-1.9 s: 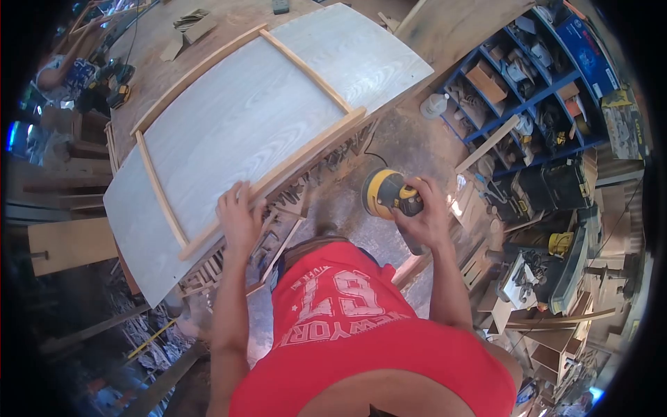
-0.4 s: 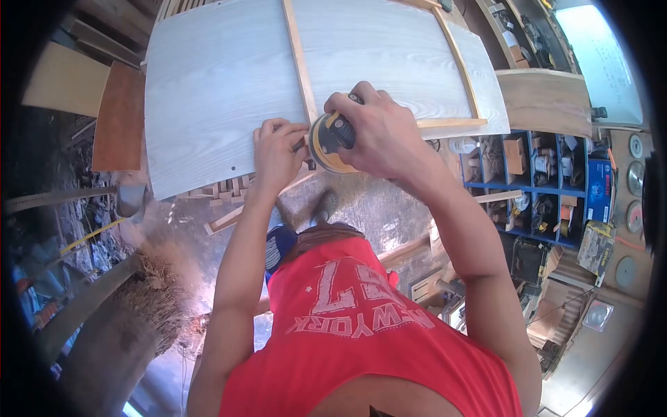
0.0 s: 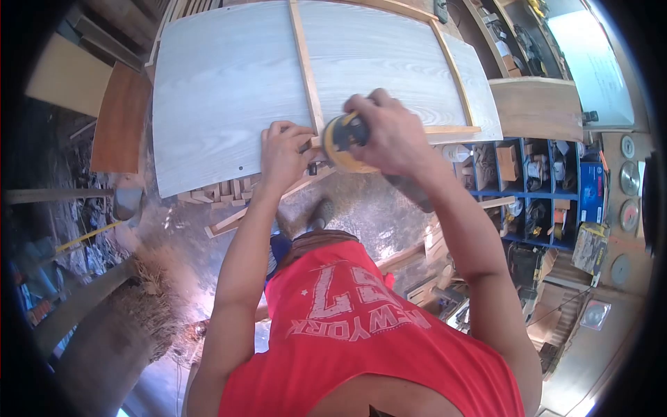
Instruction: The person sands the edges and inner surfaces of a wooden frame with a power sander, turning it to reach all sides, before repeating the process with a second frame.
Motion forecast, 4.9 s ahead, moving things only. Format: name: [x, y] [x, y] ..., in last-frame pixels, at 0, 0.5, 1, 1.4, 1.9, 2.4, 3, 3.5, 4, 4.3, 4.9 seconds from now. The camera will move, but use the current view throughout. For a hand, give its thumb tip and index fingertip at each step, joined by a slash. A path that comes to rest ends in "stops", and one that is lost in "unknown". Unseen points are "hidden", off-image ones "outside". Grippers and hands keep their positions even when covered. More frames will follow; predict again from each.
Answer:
yellow and black power sander: [350, 140] [333, 143] [356, 134] [432, 131] [395, 128] [454, 124] [455, 127] [480, 125] [490, 126] [486, 131] [492, 130]
rectangular wooden frame: [427, 131] [418, 133] [432, 135] [402, 139] [450, 141] [433, 143] [438, 135] [453, 135] [459, 133] [461, 134] [467, 135]
left hand: [316, 152]/[313, 138] [315, 153]/[312, 138] [318, 153]/[311, 139] [322, 153]/[313, 139] [326, 155]/[314, 145] [329, 156]/[315, 146] [394, 141]/[378, 130] [391, 144]/[378, 134] [393, 143]/[380, 133] stops
right hand: [357, 147]/[352, 108] [341, 150]/[335, 111] [361, 140]/[362, 105] [434, 122]/[440, 101] [398, 130]/[399, 102] [456, 118]/[459, 97] [455, 122]/[456, 101] [484, 119]/[485, 102] [495, 119]/[499, 104] [491, 122]/[492, 110] [497, 122]/[500, 109]

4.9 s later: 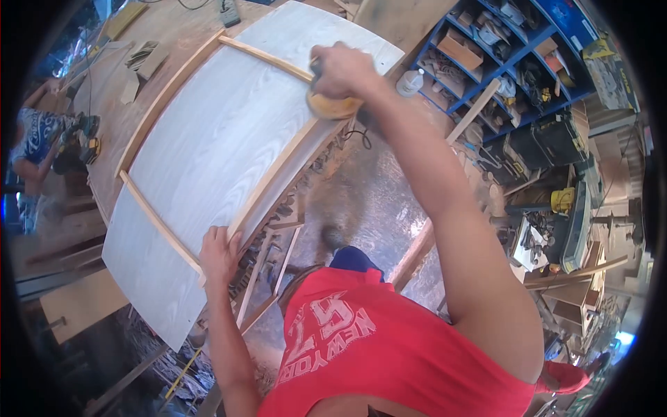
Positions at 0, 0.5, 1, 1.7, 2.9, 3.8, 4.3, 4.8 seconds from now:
yellow and black power sander: [330, 95] [289, 145] [355, 81] [277, 199] [194, 278] [337, 80] [301, 117] [313, 115]
rectangular wooden frame: [276, 169] [270, 179] [280, 165] [243, 217] [243, 214] [259, 186] [270, 176] [274, 174]
left hand: [237, 234]/[227, 234] [241, 233]/[229, 235] [238, 236]/[228, 237] [199, 242]/[185, 224] [182, 234]/[162, 226] [178, 236]/[160, 228] [177, 238]/[163, 226] [172, 229]/[158, 225]
right hand: [322, 85]/[317, 59] [293, 163]/[278, 141] [358, 83]/[365, 55] [280, 214]/[278, 188] [203, 293]/[183, 274] [329, 72]/[325, 44] [296, 111]/[280, 91] [311, 112]/[298, 85]

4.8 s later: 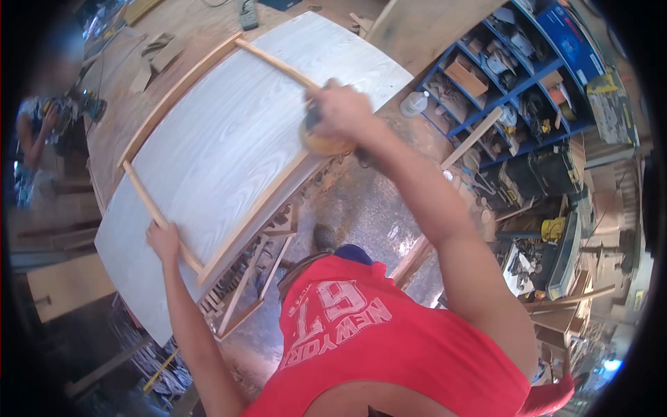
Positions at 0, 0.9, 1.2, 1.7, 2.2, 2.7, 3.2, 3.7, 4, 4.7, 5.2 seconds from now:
yellow and black power sander: [323, 132] [272, 182] [229, 241] [200, 293] [204, 281] [299, 158] [341, 114] [372, 92] [360, 98] [254, 189] [194, 241]
rectangular wooden frame: [277, 183] [174, 279] [162, 285] [169, 286] [168, 287] [204, 242] [278, 156] [283, 150] [277, 153] [116, 278] [142, 285]
left hand: [169, 225]/[155, 219] [91, 223]/[93, 221] [85, 222]/[96, 230] [85, 219]/[98, 220] [83, 220]/[95, 216] [90, 190]/[96, 200] [90, 179]/[93, 198] [87, 192]/[91, 209] [86, 194]/[90, 209] [90, 244]/[104, 256] [94, 253]/[107, 260]
right hand: [321, 129]/[311, 102] [280, 187]/[262, 160] [236, 254]/[220, 235] [216, 311]/[192, 302] [218, 297]/[200, 284] [305, 157]/[300, 126] [344, 128]/[340, 99] [378, 97]/[371, 71] [366, 105]/[361, 79] [257, 190]/[235, 170] [196, 244]/[177, 227]

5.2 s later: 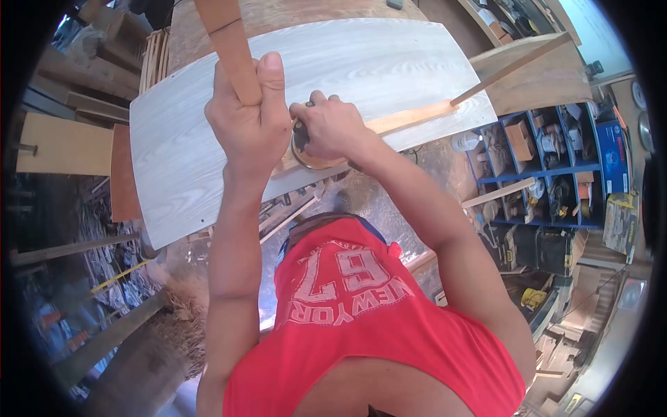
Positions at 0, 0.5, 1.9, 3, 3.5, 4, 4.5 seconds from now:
yellow and black power sander: [311, 142] [330, 128] [460, 112] [456, 167] [482, 196] [483, 191] [471, 177]
rectangular wooden frame: [380, 124] [418, 122] [413, 127] [431, 125] [445, 129] [464, 129] [518, 125]
left hand: [273, 53]/[269, 78] [265, 58]/[264, 84] [249, 33]/[251, 60] [409, 140]/[409, 126] [484, 115]/[480, 110] unknown
right hand: [312, 145]/[298, 118] [326, 121]/[320, 98] [461, 109]/[455, 89] [451, 183]/[453, 156] [478, 206]/[485, 189] [483, 199]/[487, 179] [478, 176]/[476, 154]

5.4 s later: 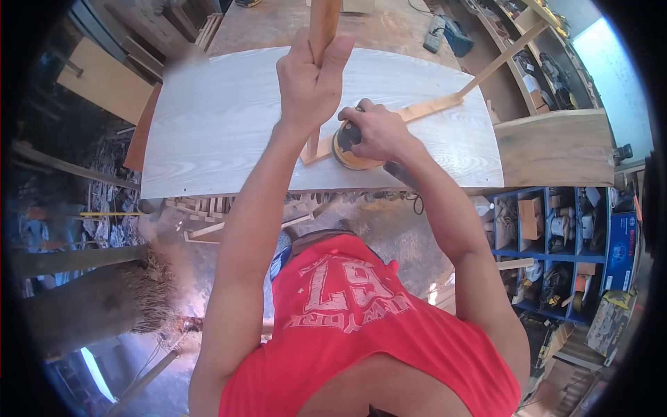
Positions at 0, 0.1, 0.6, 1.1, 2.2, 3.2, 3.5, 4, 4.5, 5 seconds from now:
yellow and black power sander: [354, 144] [347, 143] [343, 142] [330, 149] [402, 112] [384, 108] [423, 95] [398, 105] [365, 120] [363, 99]
rectangular wooden frame: [409, 114] [396, 111] [385, 112] [385, 117] [413, 90] [457, 81] [429, 83] [400, 52] [370, 172] [425, 106]
left hand: [347, 37]/[330, 53] [337, 28]/[324, 47] outside/[287, 11] outside/[277, 19] [310, 11]/[306, 25] [343, 39]/[333, 36] [341, 37]/[332, 36] [362, 74]/[357, 67] [422, 198]/[428, 174] [388, 96]/[388, 76]
right hand: [356, 147]/[345, 119] [352, 151]/[339, 122] [344, 153]/[345, 123] [325, 162]/[335, 134] [402, 112]/[392, 92] [381, 101]/[380, 82] [422, 83]/[425, 67] [391, 106]/[395, 87] [370, 123]/[369, 97] [367, 101]/[364, 79]

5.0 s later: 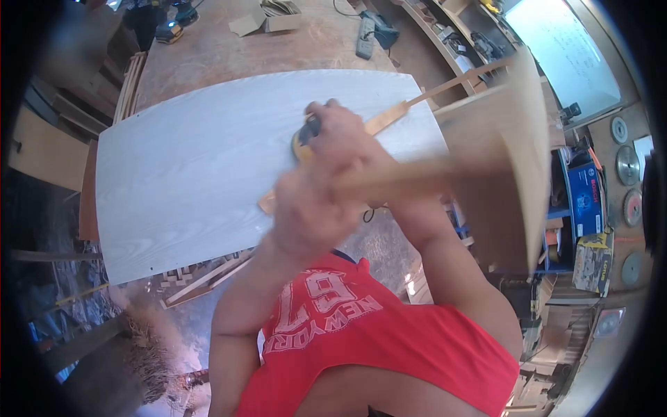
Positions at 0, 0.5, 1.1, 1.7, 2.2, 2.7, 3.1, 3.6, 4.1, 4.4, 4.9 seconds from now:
yellow and black power sander: [310, 138] [385, 109] [406, 113] [358, 132] [314, 162] [297, 158] [295, 161] [344, 139] [345, 181] [311, 209] [317, 181]
rectangular wooden frame: [401, 179] [390, 133] [395, 128] [309, 162] [340, 143] [354, 135] [355, 137] [332, 158] [367, 157] [331, 176] [355, 154]
left hand: [358, 169]/[357, 152] [283, 105]/[280, 93] [258, 85]/[255, 72] [275, 83]/[274, 72] [283, 90]/[267, 75] [272, 78]/[270, 69] [266, 74]/[261, 65] [266, 118]/[260, 119] [213, 137]/[213, 139] stops
right hand: [315, 139]/[307, 115] [384, 99]/[387, 82] [403, 103]/[411, 87] [359, 126]/[358, 103] [306, 147]/[304, 122] [294, 150]/[288, 127] [292, 154]/[286, 129] [342, 132]/[337, 110] [345, 199]/[342, 171] [311, 230]/[308, 207] [318, 192]/[320, 164]

